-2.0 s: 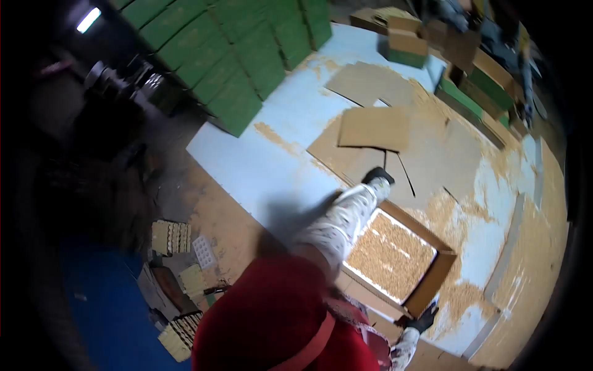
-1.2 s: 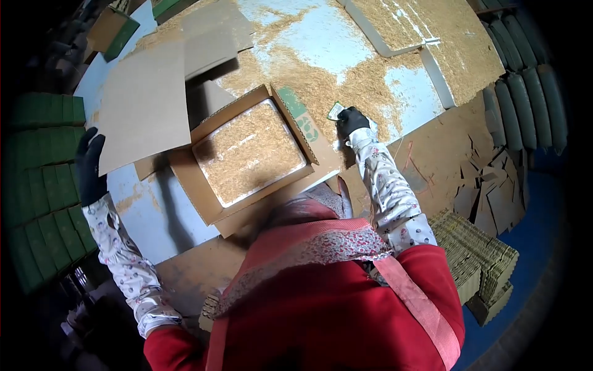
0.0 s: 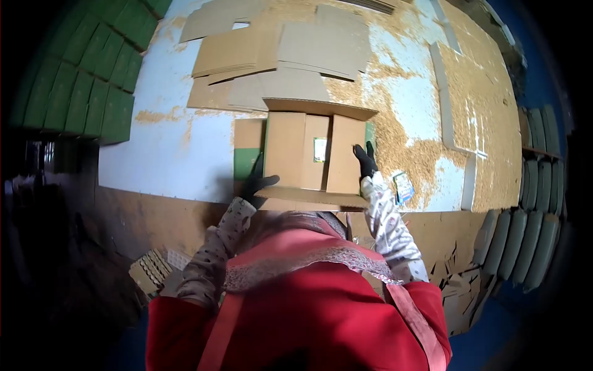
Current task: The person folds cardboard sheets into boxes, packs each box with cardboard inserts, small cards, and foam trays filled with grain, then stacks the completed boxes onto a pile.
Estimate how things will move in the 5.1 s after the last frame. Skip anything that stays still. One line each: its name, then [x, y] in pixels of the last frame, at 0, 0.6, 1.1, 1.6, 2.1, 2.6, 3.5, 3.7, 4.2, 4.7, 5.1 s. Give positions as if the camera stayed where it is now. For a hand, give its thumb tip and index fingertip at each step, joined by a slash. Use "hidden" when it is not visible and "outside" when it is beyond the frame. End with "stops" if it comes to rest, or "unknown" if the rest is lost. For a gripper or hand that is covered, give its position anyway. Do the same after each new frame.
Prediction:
green and brown cardboard box: [315, 153] [167, 150] [162, 151] stops
green and brown cardboard box: [250, 153] [250, 153] [285, 189] [281, 230] [282, 245] [303, 215] [339, 150] [339, 140] [333, 141] [317, 175] [333, 148]
foam tray filled with grain: hidden hidden hidden hidden hidden hidden [476, 127] [462, 122] [461, 114] [347, 115] [332, 148]
left hand: [279, 180]/[269, 156] [165, 197]/[158, 192] [243, 179]/[230, 177] [307, 190]/[307, 171] [278, 234]/[276, 195] [311, 217]/[318, 174] [275, 146]/[288, 135] [280, 133]/[294, 125] [279, 130]/[292, 124] [268, 107]/[277, 105] [285, 131]/[286, 109]
right hand: [356, 147]/[364, 142] [224, 187]/[225, 166] [337, 223]/[346, 184] [327, 213]/[319, 172] [377, 167]/[363, 153] [354, 134]/[371, 120] [455, 138]/[463, 136] [459, 141]/[456, 147] [469, 133]/[472, 142] [403, 167]/[412, 124] [359, 189]/[375, 158]

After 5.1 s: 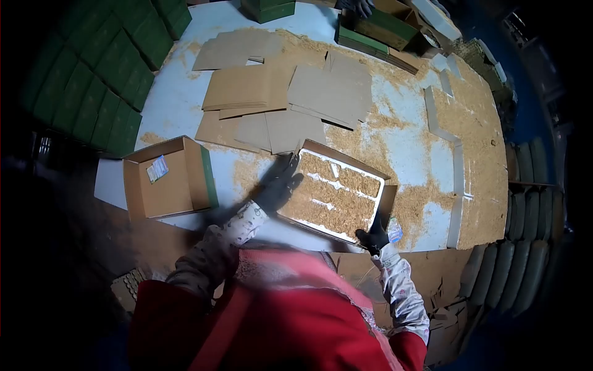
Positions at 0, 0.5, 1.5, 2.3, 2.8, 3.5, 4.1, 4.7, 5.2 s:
green and brown cardboard box: [335, 197] [335, 207] [328, 198] [328, 198] [330, 194] [245, 151] [166, 166] stops
cardboard insert sheet: [246, 87] [250, 88] [365, 147] [309, 190] [142, 175] stops
small printed card: hidden hidden [381, 223] [323, 195] [149, 164] stops
left hand: [294, 178]/[297, 158] [238, 110]/[239, 97] [347, 163]/[354, 162] [308, 220]/[316, 208] [301, 215]/[293, 192] [126, 213]/[132, 204] [135, 220]/[139, 212] [239, 342]/[240, 338] [243, 349]/[247, 346]
right hand: [355, 233]/[370, 205] [363, 221]/[366, 214] [390, 232]/[393, 231] [370, 217]/[370, 210] [355, 195]/[368, 185] [282, 173]/[277, 173] [238, 167]/[240, 167] [203, 324]/[203, 323] [204, 323]/[201, 318]

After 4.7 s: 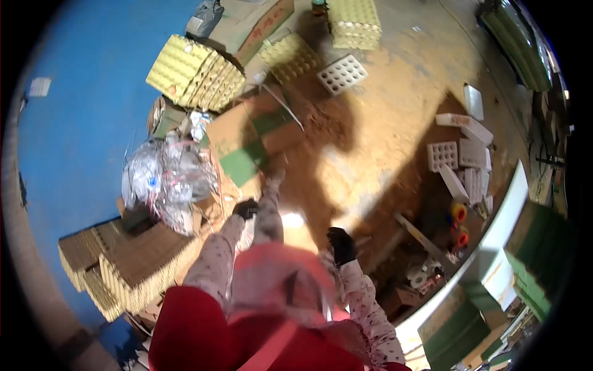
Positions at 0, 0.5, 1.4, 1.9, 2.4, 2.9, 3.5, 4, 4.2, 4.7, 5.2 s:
stack of flattened green and brown boxes: [252, 137] [251, 134] [266, 221] [321, 370] outside outside stops
left hand: [251, 199]/[256, 202] [219, 147]/[221, 150] [212, 193]/[219, 195] [332, 334]/[336, 325] [375, 368]/[378, 362] outside outside outside outside outside outside
right hand: [331, 237]/[328, 232] [281, 122]/[288, 117] [313, 244]/[320, 237] outside outside outside outside outside outside outside outside

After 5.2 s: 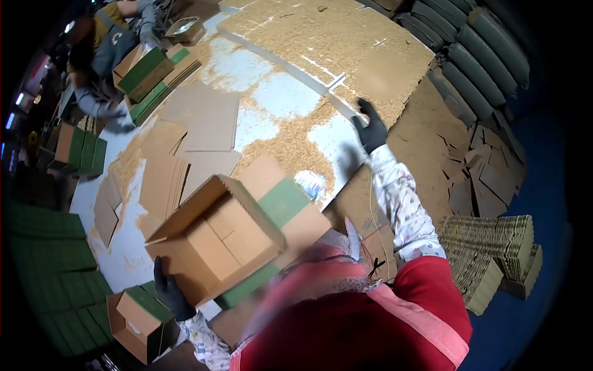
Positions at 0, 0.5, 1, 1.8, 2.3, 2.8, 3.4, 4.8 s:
green and brown cardboard box: [215, 243] [214, 235] [214, 231] [215, 227] [221, 235] stops
foam tray filled with grain: [375, 88] [369, 120] [227, 146] [227, 225] [227, 229] [227, 229] [227, 229] hidden
cardboard insert sheet: [162, 184] [162, 184] [162, 184] [162, 184] [156, 190] [140, 188] [204, 201] [210, 240]
small printed card: hidden hidden hidden hidden hidden [302, 163] [306, 170] [204, 234]
left hand: [170, 278]/[160, 260] [167, 268]/[156, 250] [158, 256]/[151, 243] [162, 263]/[146, 249] [167, 206]/[148, 205] [148, 213]/[144, 214] [195, 265]/[196, 253] [213, 290]/[213, 263]
right hand: [353, 119]/[361, 101] [379, 150]/[390, 141] [306, 188]/[303, 170] [265, 230]/[254, 202] [294, 172]/[286, 162] [314, 178]/[310, 165] [312, 178]/[315, 169] [239, 230]/[232, 230]

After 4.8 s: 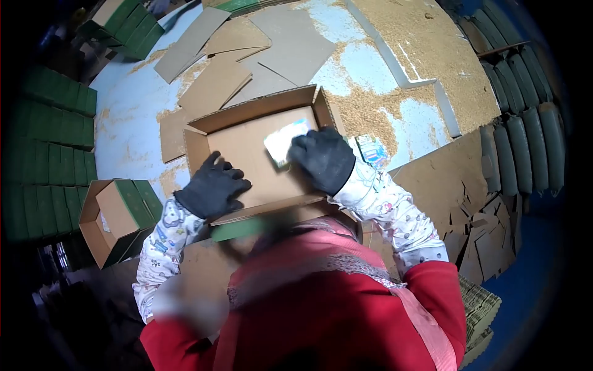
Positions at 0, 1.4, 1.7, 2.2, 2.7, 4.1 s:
green and brown cardboard box: [264, 153] [113, 202] [116, 175] [110, 176] stops
cardboard insert sheet: [255, 158] [102, 194] stops
small printed card: [285, 142] [104, 186] stops
green and brown cardboard box: hidden hidden hidden [294, 167] [307, 156] [295, 174]
left hand: [231, 213]/[247, 184] [101, 243]/[106, 230] [122, 214]/[121, 207] [230, 205]/[221, 187] [261, 150]/[216, 154] [270, 184]/[232, 141]
right hand: [308, 158]/[302, 155] [138, 165]/[142, 166] [139, 151]/[151, 140] [354, 144]/[361, 129] [375, 162]/[352, 139] [291, 127]/[276, 104]

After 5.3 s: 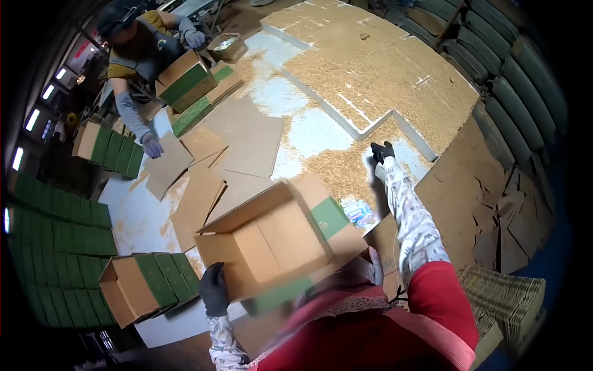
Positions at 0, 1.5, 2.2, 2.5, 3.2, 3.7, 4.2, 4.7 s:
green and brown cardboard box: [264, 243] [281, 280] [270, 244] [270, 244] [270, 244] [270, 244] [267, 246] [243, 244]
foam tray filled with grain: [357, 109] [269, 231] [278, 240] [278, 241] [278, 241] hidden hidden hidden
cardboard insert sheet: [196, 206] [196, 206] [202, 195] [199, 206] [185, 181] [274, 243] [267, 230] [267, 230]
small printed card: hidden hidden hidden hidden [362, 200] [304, 197] [292, 231] [292, 231]
left hand: [220, 274]/[220, 266] [207, 264]/[204, 248] [205, 222]/[187, 211] [207, 220]/[200, 218] [172, 233]/[168, 233] [264, 290]/[269, 283] [251, 289]/[245, 256] [204, 305]/[191, 293]
right hand: [369, 145]/[373, 143] [291, 282]/[279, 226] [288, 240]/[281, 226] [358, 193]/[358, 186] [359, 206]/[362, 199] [306, 219]/[306, 218] [302, 255]/[274, 228] [275, 235]/[271, 230]

